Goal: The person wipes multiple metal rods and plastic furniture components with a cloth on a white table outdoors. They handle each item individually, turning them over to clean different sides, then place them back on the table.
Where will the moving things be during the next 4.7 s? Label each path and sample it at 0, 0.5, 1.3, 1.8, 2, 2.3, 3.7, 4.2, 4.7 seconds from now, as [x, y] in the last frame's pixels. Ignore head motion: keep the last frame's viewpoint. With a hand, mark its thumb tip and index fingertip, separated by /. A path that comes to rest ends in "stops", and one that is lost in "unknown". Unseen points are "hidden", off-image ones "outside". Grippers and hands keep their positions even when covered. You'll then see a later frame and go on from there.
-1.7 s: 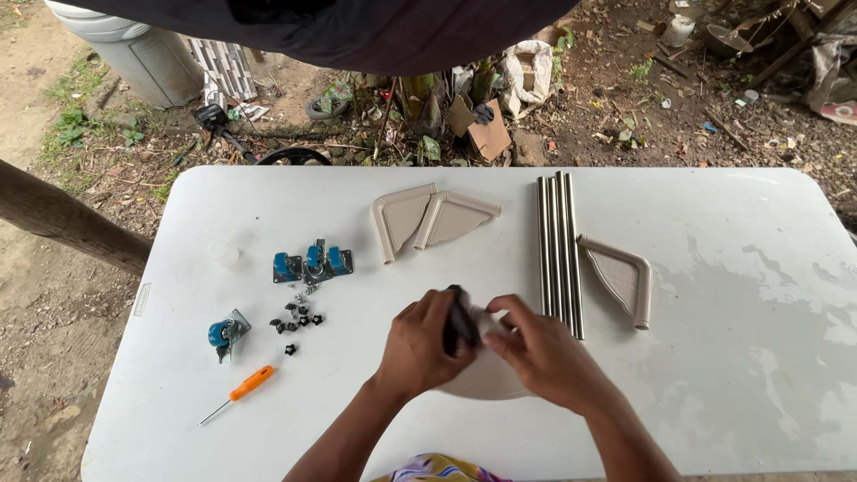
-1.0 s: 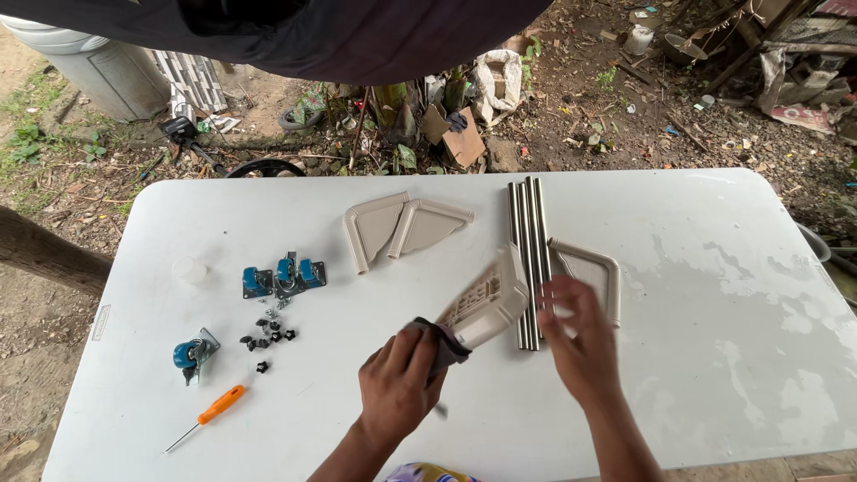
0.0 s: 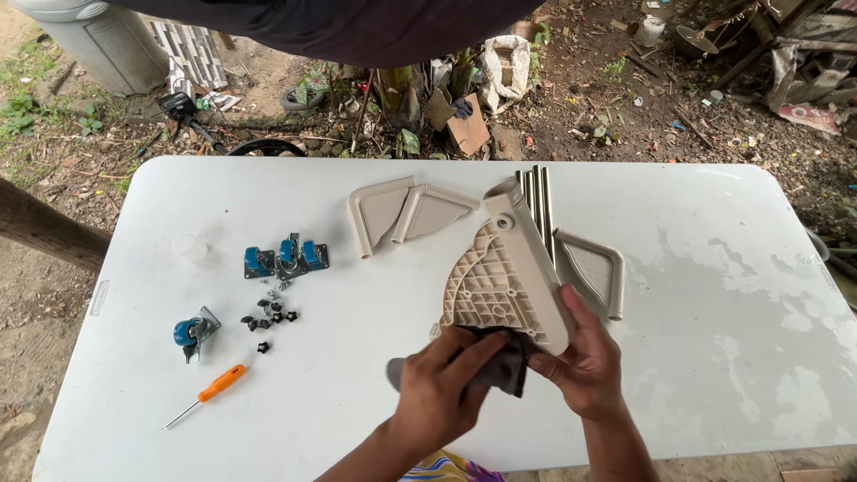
dark gray and purple cloth: [493, 359] [404, 380] [330, 403] [328, 397] [313, 403] [344, 387] [375, 336] [309, 312] [381, 318]
beige plastic corner bracket: [506, 278] [585, 264] [601, 296] [609, 237] [597, 226] [584, 223] [567, 213] stops
beige plastic corner bracket: [595, 270] [595, 270] [595, 270] [595, 270] [595, 270] [595, 270] [607, 287] [474, 309] [412, 370]
left hand: [482, 375]/[498, 337] [406, 376]/[407, 365] [330, 386]/[326, 383] [328, 382]/[323, 378] [322, 392]/[317, 389] [342, 380]/[338, 377] [368, 360]/[368, 351] [296, 313]/[325, 308] [389, 339]/[380, 301]
right hand: [537, 355]/[568, 285] [586, 327]/[627, 269] [576, 328]/[598, 293] [592, 255]/[592, 221] [580, 243]/[581, 212] [571, 236]/[573, 208] [634, 304]/[627, 295] [520, 315]/[530, 283] [435, 350]/[444, 314]

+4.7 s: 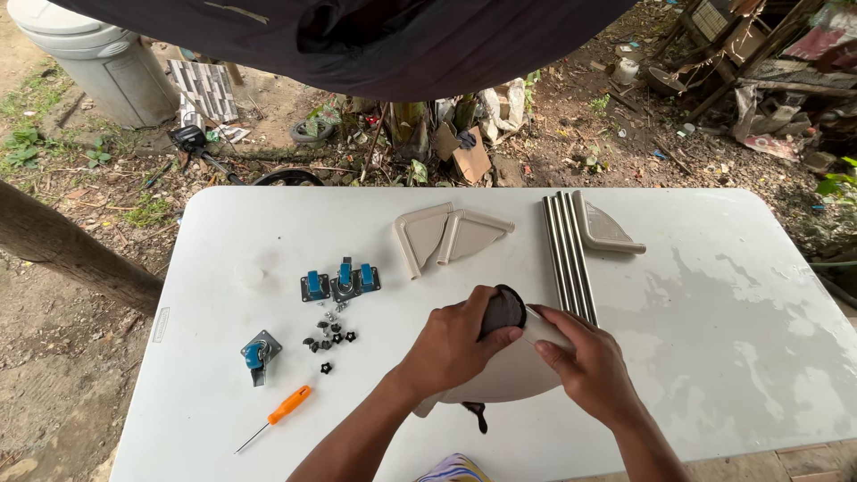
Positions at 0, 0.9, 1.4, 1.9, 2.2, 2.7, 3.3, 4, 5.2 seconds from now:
dark gray and purple cloth: [501, 313] [496, 318] [464, 371] [442, 353] [440, 426] [429, 340] [457, 343] [433, 300] [515, 343]
beige plastic corner bracket: [512, 364] [505, 378] [538, 330] [522, 335] [530, 343] [542, 339] [536, 338] [489, 327] [539, 396]
left hand: [516, 331]/[494, 300] [500, 337]/[487, 300] [468, 371]/[464, 340] [445, 376]/[438, 338] [464, 421]/[471, 399] [471, 403]/[465, 362] [481, 381]/[467, 335] [440, 291]/[440, 300] [517, 312]/[505, 318]
right hand: [538, 343]/[537, 312] [528, 347]/[528, 314] [568, 322]/[573, 292] [557, 331]/[560, 293] [572, 327]/[572, 289] [581, 331]/[583, 291] [558, 342]/[561, 302] [569, 317]/[611, 289] [565, 359]/[557, 349]

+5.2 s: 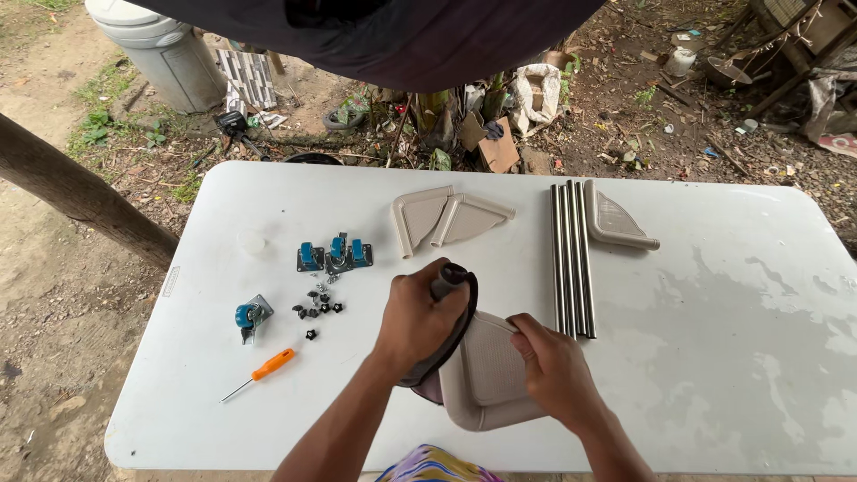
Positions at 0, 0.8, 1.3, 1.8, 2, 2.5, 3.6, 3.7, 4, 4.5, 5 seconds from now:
dark gray and purple cloth: [455, 315] [467, 288] [504, 370] [486, 296] [494, 312] [468, 319] [478, 296] [471, 295] [420, 345] [387, 378] [386, 381]
beige plastic corner bracket: [485, 372] [508, 339] [524, 274] [532, 299] [514, 329] [500, 349] [509, 358] [508, 360] [581, 329] [635, 285] [631, 268]
left hand: [459, 284]/[450, 290] [476, 284]/[453, 270] [498, 321]/[489, 309] [497, 297]/[468, 272] [506, 286]/[479, 257] [487, 262]/[488, 268] [490, 292]/[480, 291] [474, 290]/[458, 305] [413, 303]/[411, 336] [365, 345]/[372, 366] [363, 357]/[372, 368]
right hand: [514, 338]/[510, 329] [523, 327]/[528, 323] [559, 300]/[553, 304] [559, 313]/[548, 316] [540, 323]/[531, 319] [511, 342]/[518, 303] [520, 402]/[496, 359] [523, 404]/[500, 360] [582, 351]/[594, 342] [615, 302]/[628, 282] [600, 273]/[625, 270]

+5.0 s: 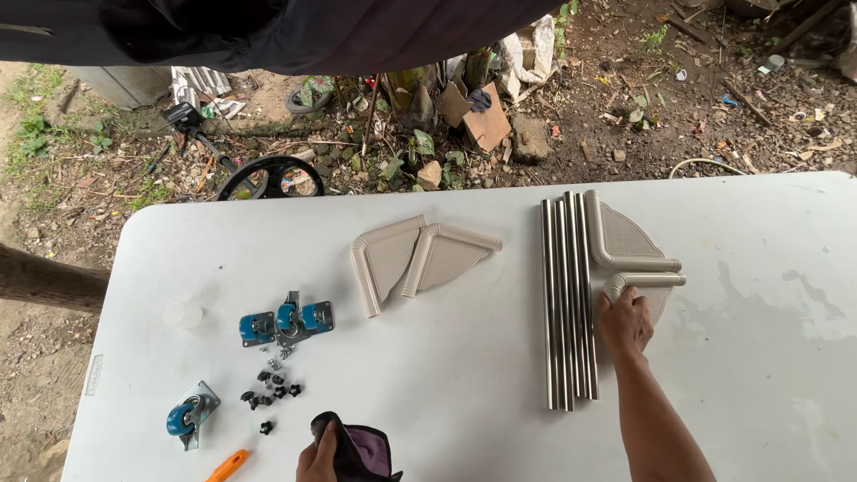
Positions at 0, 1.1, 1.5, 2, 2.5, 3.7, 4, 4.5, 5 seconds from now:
dark gray and purple cloth: [360, 450] [347, 453] [329, 423] [363, 391] outside [394, 473] outside outside outside
beige plastic corner bracket: [643, 300] [633, 315] stops
beige plastic corner bracket: [449, 256] [448, 259] [450, 267] [415, 464] outside outside outside outside outside
left hand: [331, 426]/[343, 433] [336, 438]/[336, 426] [333, 443]/[339, 420] [359, 403]/[320, 350] outside/[388, 453] [411, 473]/[422, 416] outside/[417, 430] [406, 468]/[380, 410] outside/[457, 455]
right hand: [604, 296]/[633, 289] [450, 273]/[459, 282] [463, 288]/[468, 283] [416, 457]/[427, 409] outside/[491, 459] outside outside outside/[460, 469] outside/[517, 428]

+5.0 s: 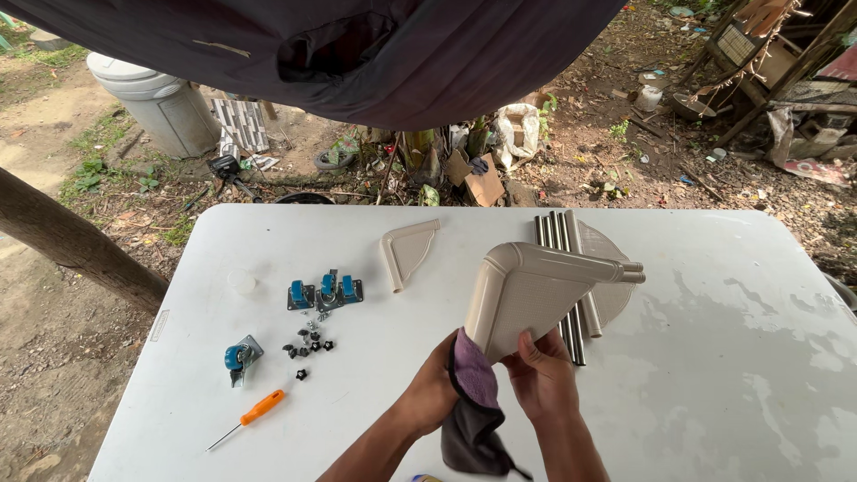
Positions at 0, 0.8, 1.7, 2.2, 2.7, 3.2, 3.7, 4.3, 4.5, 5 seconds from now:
dark gray and purple cloth: [474, 402] [459, 403] [460, 370] [456, 355] [428, 369] [504, 386] [466, 401] [360, 362] [420, 397] [440, 380]
beige plastic corner bracket: [532, 295] [523, 290] [485, 424] [503, 436] [519, 376] [527, 451] [530, 401] [498, 378] [500, 378] [515, 405]
left hand: [484, 373]/[478, 335] [475, 366]/[470, 355] [470, 318]/[454, 299] [451, 310]/[449, 302] [431, 336]/[424, 347] [494, 390]/[505, 354] [464, 402]/[467, 374] [415, 369]/[415, 350] [417, 410]/[425, 366] [449, 366]/[464, 326]
right hand: [528, 331]/[521, 306] [518, 319]/[512, 300] [479, 405]/[480, 379] [486, 385]/[460, 407] [542, 385]/[557, 341] [501, 419]/[508, 401] [542, 391]/[545, 375] [513, 358]/[519, 350] [516, 358]/[516, 350] [491, 379]/[506, 356]

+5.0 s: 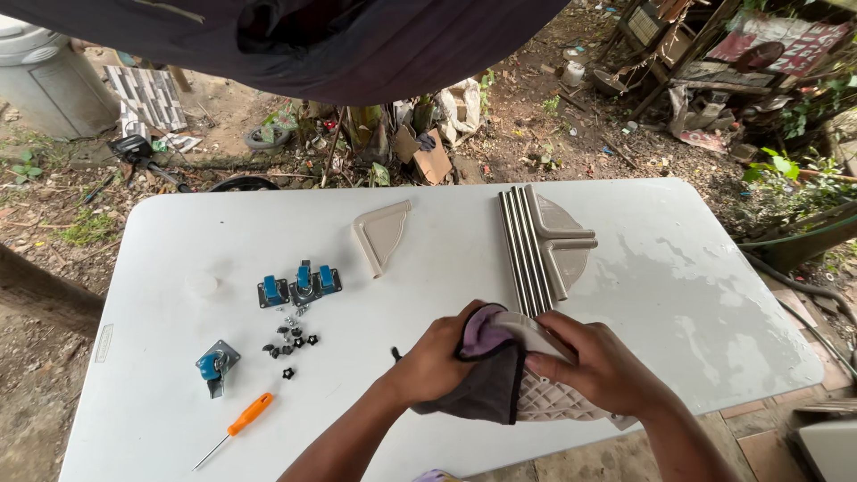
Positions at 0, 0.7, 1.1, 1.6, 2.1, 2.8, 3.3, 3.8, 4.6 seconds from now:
dark gray and purple cloth: [482, 368] [449, 363] [405, 329] [437, 329] [401, 252] [459, 337] [472, 340] [461, 339] [377, 278]
beige plastic corner bracket: [552, 382] [519, 368] [498, 328] [471, 266] [473, 297] [506, 268] [511, 255] [505, 268] [455, 329]
left hand: [490, 354]/[498, 314] [451, 343]/[466, 296] [423, 326]/[417, 300] [449, 319]/[460, 316] [418, 255]/[428, 263] [495, 353]/[486, 322] [493, 351]/[468, 319] [473, 348]/[465, 318] [353, 264]/[369, 253]
right hand: [529, 362]/[532, 337] [500, 345]/[508, 331] [528, 307]/[525, 299] [512, 286]/[515, 263] [507, 328]/[525, 283] [536, 335]/[575, 289] [545, 316]/[575, 271] [548, 306]/[556, 269] [495, 344]/[493, 312]

